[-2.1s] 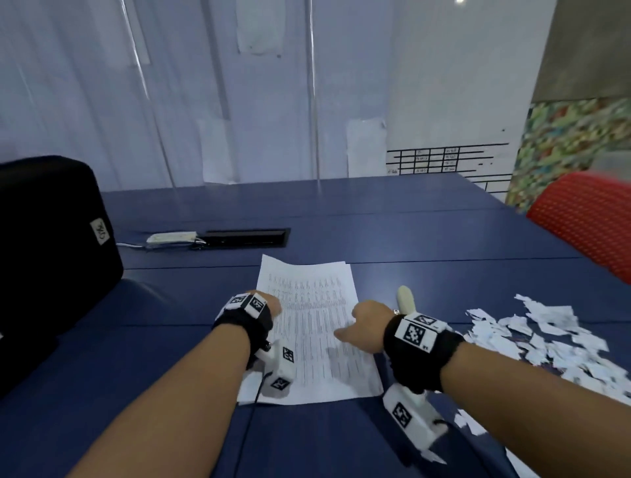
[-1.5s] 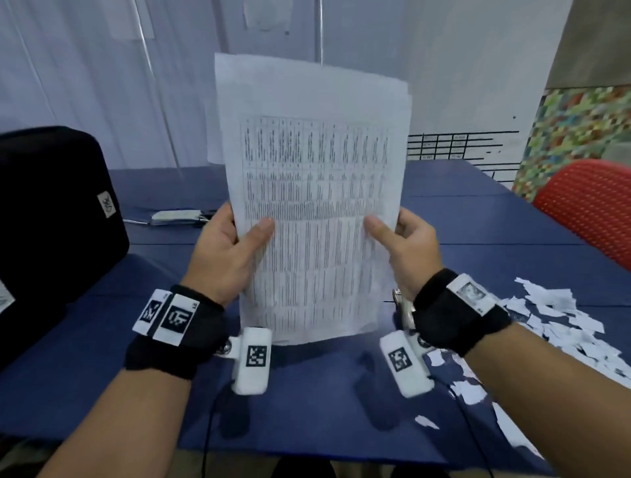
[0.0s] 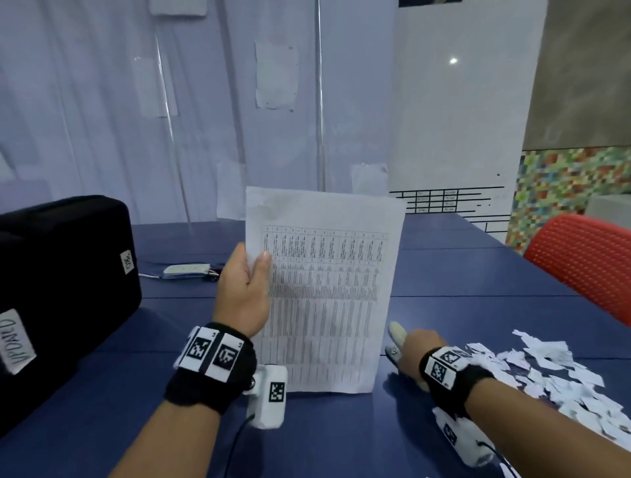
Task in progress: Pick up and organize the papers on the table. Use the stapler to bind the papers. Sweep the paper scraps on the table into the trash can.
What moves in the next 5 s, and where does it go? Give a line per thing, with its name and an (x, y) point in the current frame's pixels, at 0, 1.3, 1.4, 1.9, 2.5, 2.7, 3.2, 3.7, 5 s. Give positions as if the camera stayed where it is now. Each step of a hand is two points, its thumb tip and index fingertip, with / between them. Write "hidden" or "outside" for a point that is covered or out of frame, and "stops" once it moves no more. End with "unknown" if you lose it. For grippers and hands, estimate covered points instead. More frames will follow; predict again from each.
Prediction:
stack of printed paper sheets: (323, 291) (328, 353) (328, 354) (328, 359) (314, 337) (300, 303) (294, 374) (293, 393) (308, 394)
beige stapler: (397, 340) (413, 297) (413, 298) (413, 303) (433, 291) (430, 326) (385, 363) (383, 363) (388, 362)
pile of torn white paper scraps: (547, 379) (547, 379) (547, 379) (547, 379) (547, 379) (547, 379) (547, 379) (547, 379) (503, 373)
left hand: (265, 248)/(271, 254) (332, 297)/(335, 303) (331, 300)/(337, 307) (332, 306)/(337, 311) (316, 282)/(306, 286) (272, 251)/(271, 259) (262, 326)/(257, 332) (258, 344)/(256, 350) (546, 458)/(532, 422)
right hand: (390, 343)/(402, 339) (389, 330)/(400, 278) (389, 330)/(405, 284) (391, 325)/(408, 298) (411, 298)/(421, 275) (409, 295)/(424, 322) (367, 332)/(387, 353) (365, 335)/(387, 353) outside

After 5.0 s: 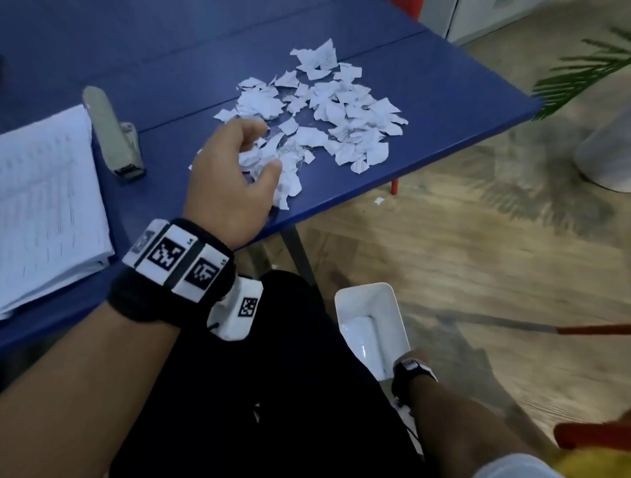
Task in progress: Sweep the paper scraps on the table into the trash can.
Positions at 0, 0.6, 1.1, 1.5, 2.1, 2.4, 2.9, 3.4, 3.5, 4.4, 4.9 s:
pile of torn white paper scraps: (311, 118) (297, 81) (297, 94) (284, 66) (295, 90) (299, 90) (293, 90) (321, 92) (312, 84) (302, 82) (296, 84)
small white trash can: (372, 330) (363, 267) (384, 294) (357, 268) (376, 269) (384, 274) (377, 264) (404, 265) (406, 265) (419, 257) (407, 250)
left hand: (273, 157)/(263, 129) (311, 206)/(302, 183) (371, 252)/(384, 226) (282, 186)/(255, 140) (358, 225)/(336, 168) (369, 257)/(372, 199) (364, 171)/(344, 125) (390, 216)/(392, 198) (390, 209)/(392, 201) (434, 192)/(438, 171) (389, 140)/(361, 127)
right hand: (393, 364)/(408, 352) (416, 289)/(408, 293) (432, 266)/(428, 271) (427, 263)/(419, 270) (434, 260)/(425, 267) (426, 240)/(420, 251) (440, 235)/(430, 244) (466, 232)/(457, 240) (472, 232)/(462, 241) (486, 219)/(475, 233) (485, 220)/(474, 231)

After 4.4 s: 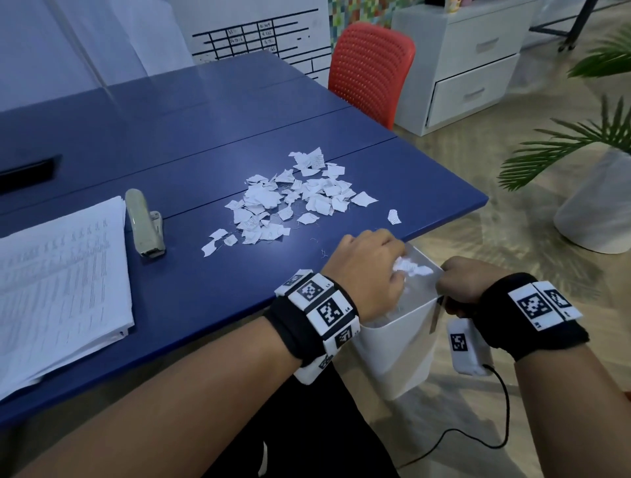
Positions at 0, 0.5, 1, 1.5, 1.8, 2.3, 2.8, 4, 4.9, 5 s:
pile of torn white paper scraps: (291, 199) (290, 196) (284, 194) (284, 192) (295, 193) (296, 181) (295, 188) (299, 184) (308, 183) (306, 182)
small white trash can: (399, 325) (389, 318) (408, 324) (374, 326) (380, 329) (368, 331) (364, 328) (383, 344) (368, 327) (376, 330)
left hand: (400, 272)/(404, 253) (365, 227)/(345, 214) (408, 259)/(408, 250) (297, 243)/(270, 230) (349, 288)/(332, 255) (303, 227)/(285, 192) (310, 272)/(294, 264) (385, 323)/(392, 267) (331, 292)/(317, 249) (358, 314)/(345, 262)
right hand: (452, 292)/(444, 304) (452, 292)/(444, 302) (473, 296)/(463, 302) (442, 305)/(430, 311) (435, 304)/(425, 310) (437, 305)/(428, 310) (431, 304)/(422, 310) stops

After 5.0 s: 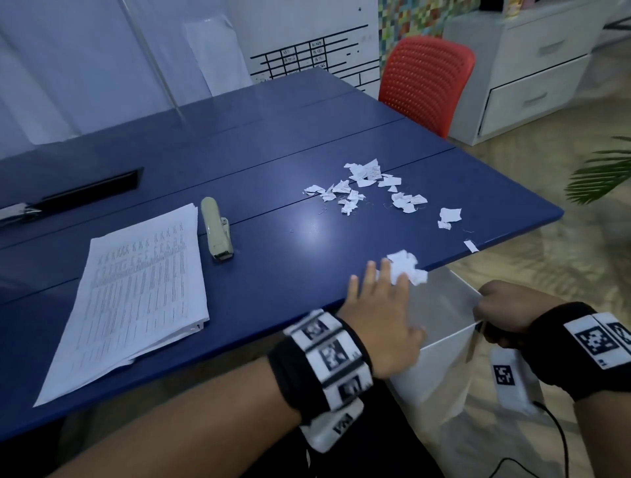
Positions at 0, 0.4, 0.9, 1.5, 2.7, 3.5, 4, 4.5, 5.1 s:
pile of torn white paper scraps: (370, 192) (373, 189) (375, 185) (384, 194) (392, 189) (389, 187) (399, 187) (410, 185) (400, 177)
small white trash can: (436, 345) (418, 345) (418, 341) (433, 347) (440, 348) (435, 335) (458, 330) (465, 334) (470, 338)
left hand: (421, 326)/(406, 272) (367, 233)/(352, 197) (326, 216)/(331, 192) (416, 316)/(403, 268) (437, 309)/(432, 289) (376, 201)/(368, 177) (421, 250)/(409, 242) (464, 238)/(463, 216) (487, 277)/(497, 251)
right hand: (495, 321)/(486, 327) (493, 322)/(482, 327) (495, 319)/(485, 322) (493, 320)/(483, 327) (491, 305)/(484, 316) (494, 300)/(483, 310) (529, 300)/(520, 315) (528, 299)/(521, 313) (525, 291)/(524, 304)

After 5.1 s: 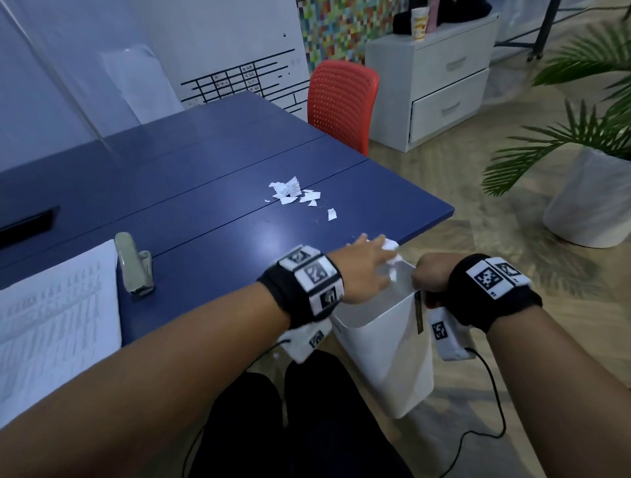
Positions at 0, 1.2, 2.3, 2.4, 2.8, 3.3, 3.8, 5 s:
pile of torn white paper scraps: (299, 195) (318, 211) (362, 245) (362, 245) (362, 245) (362, 245) (362, 245) hidden
small white trash can: (385, 335) (372, 326) (378, 322) (378, 322) (375, 323) (375, 325) (381, 321) (394, 321)
left hand: (389, 277)/(399, 251) (311, 238)/(314, 225) (290, 194)/(282, 175) (289, 200)/(283, 194) (321, 257)/(310, 232) (337, 257)/(336, 214) (317, 259)/(303, 234) (395, 274)/(384, 237)
right hand: (425, 284)/(422, 296) (427, 290)/(420, 304) (430, 292)/(422, 298) (432, 290)/(425, 298) (426, 289)/(419, 297) (427, 291)/(420, 300) (437, 287)/(430, 297) (446, 288)/(439, 301)

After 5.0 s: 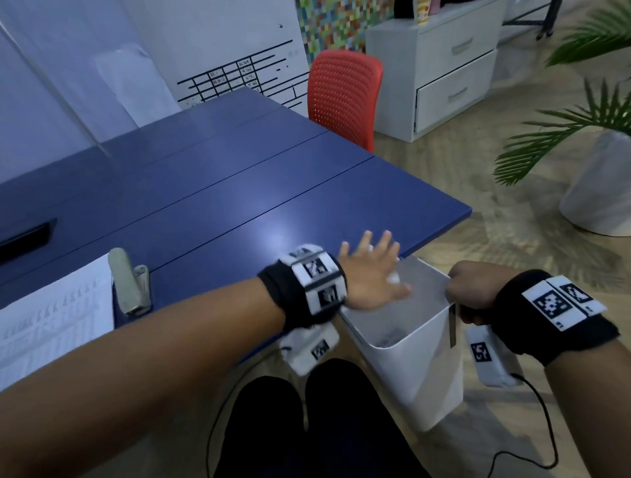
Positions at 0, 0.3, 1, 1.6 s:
small white trash can: (409, 337) (416, 343) (390, 321) (398, 380)
left hand: (410, 286)/(395, 244) (407, 315)/(403, 255) (452, 383)/(432, 314) (234, 445)/(225, 409)
right hand: (467, 300)/(459, 314) (462, 301)/(457, 315) (457, 309)/(451, 321) (454, 411)/(444, 418)

